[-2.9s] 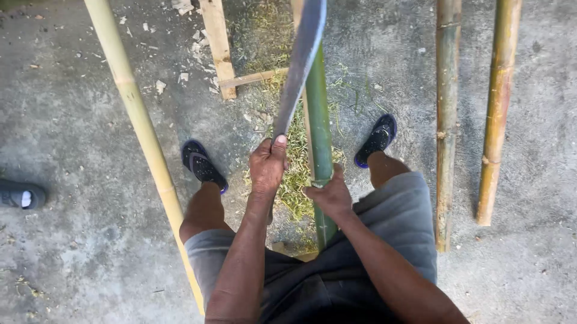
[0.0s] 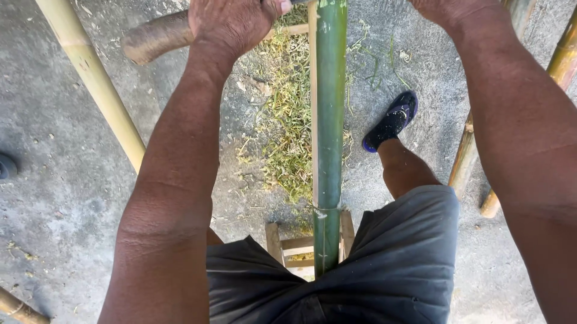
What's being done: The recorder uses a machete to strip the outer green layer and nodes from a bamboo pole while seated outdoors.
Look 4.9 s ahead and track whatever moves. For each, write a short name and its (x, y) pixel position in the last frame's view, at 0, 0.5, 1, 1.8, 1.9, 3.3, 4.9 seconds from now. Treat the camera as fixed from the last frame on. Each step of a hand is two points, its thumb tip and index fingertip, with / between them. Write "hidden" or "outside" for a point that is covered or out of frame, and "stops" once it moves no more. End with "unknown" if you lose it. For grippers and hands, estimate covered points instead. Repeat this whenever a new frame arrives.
machete with wooden handle: (302, 2) (285, 7) outside (321, 11) outside (308, 71) (308, 25)
green bamboo pole: (329, 76) (329, 76) (329, 76) (340, 102) (338, 97) (322, 104) (322, 104)
left hand: (290, 9)/(267, 3) (289, 1)/(264, 8) (280, 19)/(256, 30) (298, 14)/(278, 36) outside/(273, 21) (286, 86)/(259, 95) (284, 36)/(259, 42)

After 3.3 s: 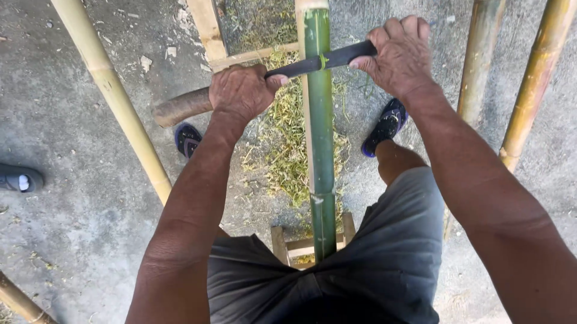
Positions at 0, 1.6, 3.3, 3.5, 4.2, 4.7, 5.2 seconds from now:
machete with wooden handle: (307, 66) (305, 24) (302, 54) (300, 78) (305, 187) (304, 121) (302, 55)
left hand: (287, 78)/(263, 88) (284, 35)/(262, 41) (280, 65)/(256, 71) (280, 90)/(258, 98) (288, 188)/(267, 194) unknown
right hand: (349, 70)/(374, 42) (351, 26)/(366, 10) (345, 61)/(362, 45) (347, 84)/(367, 61) (347, 183)/(363, 163) unknown

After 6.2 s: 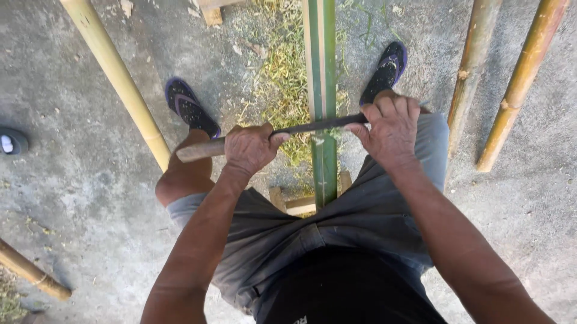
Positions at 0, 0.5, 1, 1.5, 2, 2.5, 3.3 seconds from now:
machete with wooden handle: (305, 128) outside (303, 17) (307, 113) (303, 49) (304, 106) (303, 112)
left hand: (290, 133)/(266, 140) outside (280, 29)/(257, 44) (291, 120)/(268, 129) (279, 65)/(258, 74) (285, 119)/(264, 128) (287, 122)/(266, 129)
right hand: (345, 129)/(364, 108) outside unknown

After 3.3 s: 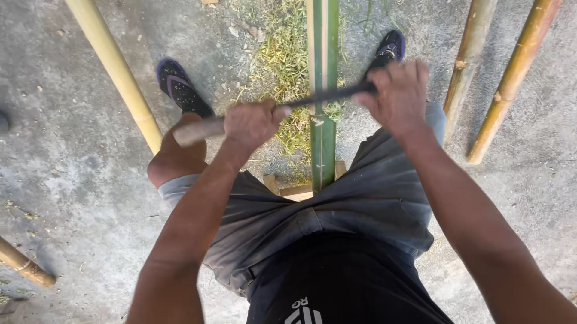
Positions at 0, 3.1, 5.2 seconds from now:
machete with wooden handle: (305, 101) outside outside
left hand: (289, 110)/(268, 118) outside outside

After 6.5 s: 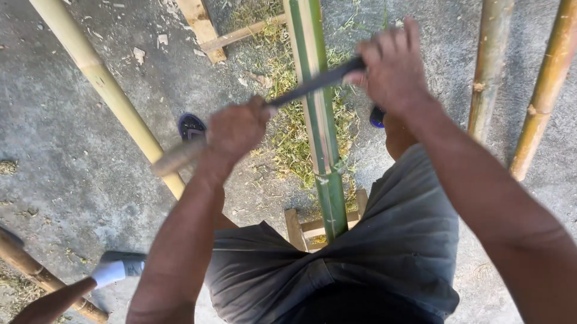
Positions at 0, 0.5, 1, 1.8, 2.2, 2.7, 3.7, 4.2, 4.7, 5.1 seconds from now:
machete with wooden handle: (290, 95) (273, 12) (281, 20) (300, 149) (297, 93) (287, 31) (306, 120) (316, 135) (325, 162) (315, 140)
left hand: (274, 109)/(257, 119) (255, 20)/(229, 34) (262, 37)/(241, 46) (287, 164)/(269, 169) (277, 108)/(256, 116) (267, 49)/(245, 59) (291, 144)/(273, 150) (303, 164)/(287, 167) stops

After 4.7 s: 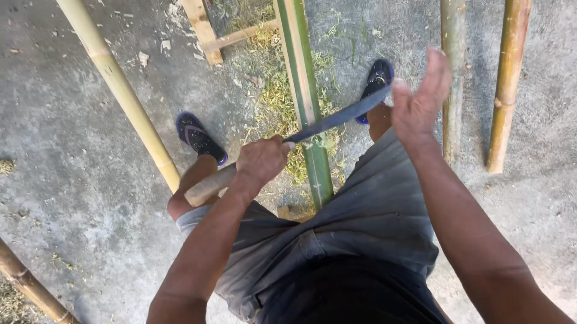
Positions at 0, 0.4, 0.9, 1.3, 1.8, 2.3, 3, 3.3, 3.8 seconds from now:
machete with wooden handle: (307, 132) (297, 112) (297, 118) (294, 113) (295, 112) (295, 115) (291, 111) (291, 105) (306, 135)
right hand: (391, 82)/(425, 50) (409, 111)/(438, 96) (427, 106)/(451, 94) (429, 107)/(451, 95) (430, 107)/(452, 95) (430, 108)/(452, 97) (432, 105)/(454, 92) (432, 104)/(455, 90) (435, 101)/(458, 87)

